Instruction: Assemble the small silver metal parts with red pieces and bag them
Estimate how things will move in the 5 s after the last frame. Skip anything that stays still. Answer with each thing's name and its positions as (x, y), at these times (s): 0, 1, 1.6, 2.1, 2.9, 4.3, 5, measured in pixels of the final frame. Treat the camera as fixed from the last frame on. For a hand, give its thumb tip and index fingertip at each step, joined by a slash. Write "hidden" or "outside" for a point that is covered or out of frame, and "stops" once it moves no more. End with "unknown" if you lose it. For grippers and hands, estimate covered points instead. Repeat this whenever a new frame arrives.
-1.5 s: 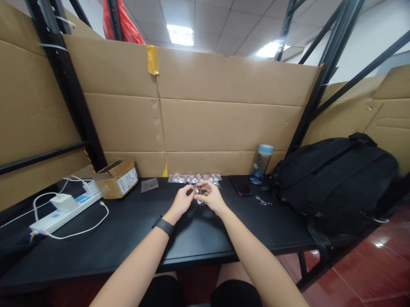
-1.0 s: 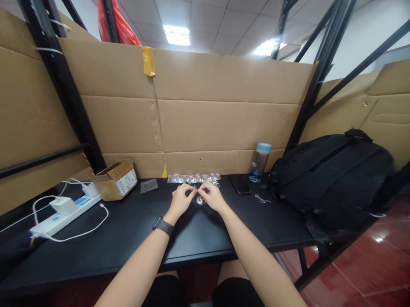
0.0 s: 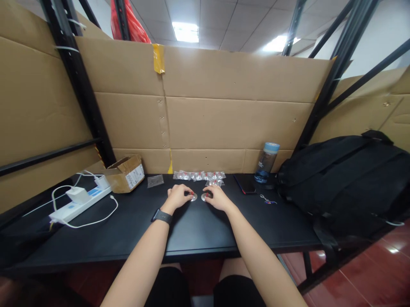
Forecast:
clear plastic bag: (155, 181) (155, 181) (155, 181) (155, 181) (155, 181) (193, 197) (193, 198)
silver disc with red piece: (193, 197) (197, 187) (196, 182) (197, 182) (198, 186) (211, 197) (205, 200)
small silver disc: (204, 197) (214, 179) (206, 182) (202, 182) (201, 186) hidden hidden
left hand: (192, 196)/(194, 195) (196, 186)/(196, 186) (194, 181)/(194, 183) (198, 181)/(198, 183) (198, 184)/(197, 187) (198, 215)/(205, 208) (198, 215)/(205, 209)
right hand: (206, 198)/(202, 193) (214, 179)/(213, 178) (207, 183)/(206, 181) (203, 184)/(203, 182) (200, 189)/(200, 179) (209, 206)/(208, 200) (206, 205)/(201, 200)

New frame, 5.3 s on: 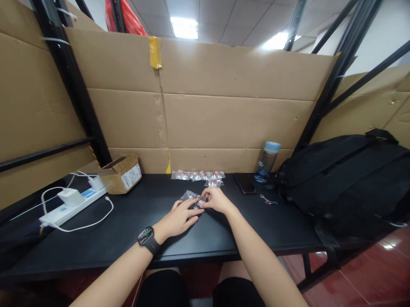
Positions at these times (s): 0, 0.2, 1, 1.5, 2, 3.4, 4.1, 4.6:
clear plastic bag: (192, 199) (191, 200) (193, 202) (196, 200) (194, 195) (189, 179) (191, 178) (187, 180)
silver disc with red piece: (200, 203) (198, 204) (197, 197) hidden hidden (190, 179) hidden hidden
left hand: (196, 218)/(205, 212) (195, 219)/(204, 213) (188, 213)/(196, 212) (193, 206)/(192, 203) (187, 198)/(187, 201) (187, 181)/(185, 180) (198, 181)/(199, 178) (201, 183)/(202, 176)
right hand: (201, 208)/(202, 200) (200, 207)/(203, 204) (194, 203)/(196, 193) (204, 202)/(200, 197) (201, 198)/(201, 199) (221, 188)/(213, 180) (214, 193)/(213, 182) (209, 185)/(210, 178)

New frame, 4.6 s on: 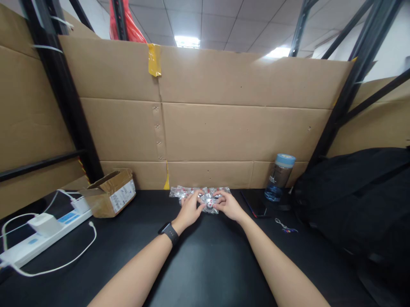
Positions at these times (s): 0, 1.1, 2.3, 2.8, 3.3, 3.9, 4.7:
left hand: (204, 204)/(205, 195) (187, 209)/(192, 204) unknown

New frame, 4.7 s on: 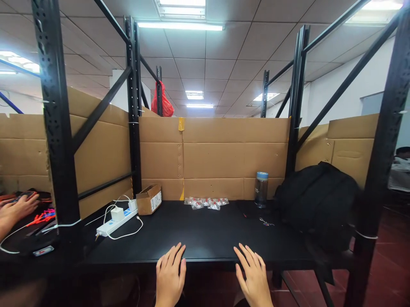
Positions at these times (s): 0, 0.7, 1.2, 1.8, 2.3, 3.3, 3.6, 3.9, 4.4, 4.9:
clear plastic bag: (214, 206) (214, 206) (214, 206) (214, 206) (214, 206) (208, 212) (203, 205) (202, 203) (173, 206) (170, 207)
left hand: (182, 261)/(184, 248) (181, 262)/(185, 248) (179, 266)/(185, 249) (179, 266)/(185, 249) (179, 266)/(185, 249) (205, 206)/(206, 209) (200, 201)/(201, 204) (198, 199)/(199, 202) (169, 205)/(163, 200) (203, 208)/(204, 207)
right hand: (238, 265)/(235, 248) (241, 265)/(235, 249) (241, 266)/(235, 249) (224, 255)/(225, 239) (221, 212)/(220, 206) (210, 203)/(211, 202) (210, 204)/(212, 202) (208, 209)/(209, 201) (211, 218)/(209, 210) (209, 211)/(210, 202)

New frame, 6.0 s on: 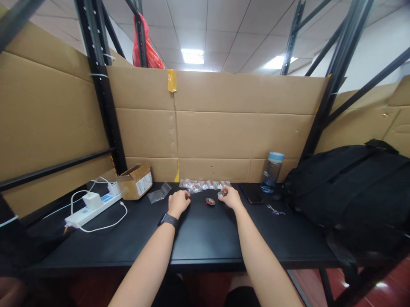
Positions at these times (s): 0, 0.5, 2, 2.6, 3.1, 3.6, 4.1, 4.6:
round silver metal part: (210, 201) (209, 203) (203, 193) (210, 185) (223, 199) (228, 198) (231, 198) (234, 198)
small red pieces: hidden hidden hidden (188, 189) (189, 196) (180, 199) (175, 202) (175, 202)
left hand: (189, 200)/(191, 198) (196, 197)/(200, 196) (202, 194)/(203, 191) (191, 192)/(192, 194) (188, 199)/(189, 198) (179, 201)/(181, 200) (198, 197)/(199, 189) (197, 194)/(196, 194)
right hand: (219, 199)/(220, 193) (206, 205)/(205, 203) (206, 191)/(207, 190) (214, 185)/(214, 184) (224, 197)/(224, 197) (228, 201)/(226, 197) (219, 197)/(218, 195) (215, 195)/(212, 195)

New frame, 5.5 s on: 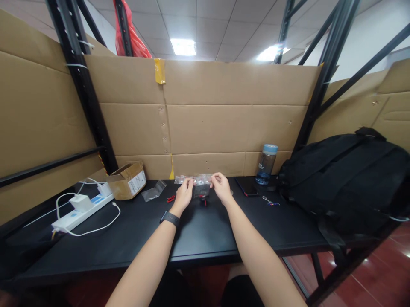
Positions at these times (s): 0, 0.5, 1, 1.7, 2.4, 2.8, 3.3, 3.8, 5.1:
clear plastic bag: (202, 187) (201, 183) (145, 181) (154, 185) (157, 186) stops
small silver disc: hidden hidden hidden hidden hidden hidden hidden (209, 197) (226, 190)
left hand: (193, 182)/(195, 183) (198, 186)/(198, 183) (152, 184)/(141, 180) (151, 184)/(149, 177) (156, 183)/(151, 179) (165, 189)/(160, 183) (163, 189)/(163, 188) (191, 189)/(193, 189) (171, 195)/(169, 193)
right hand: (211, 177)/(212, 179) (207, 180)/(211, 180) (205, 188)/(208, 180) (207, 189)/(207, 188) (206, 192)/(205, 191) (204, 204)/(203, 194) (211, 209)/(205, 201) (207, 208)/(202, 199) (228, 195)/(227, 189)

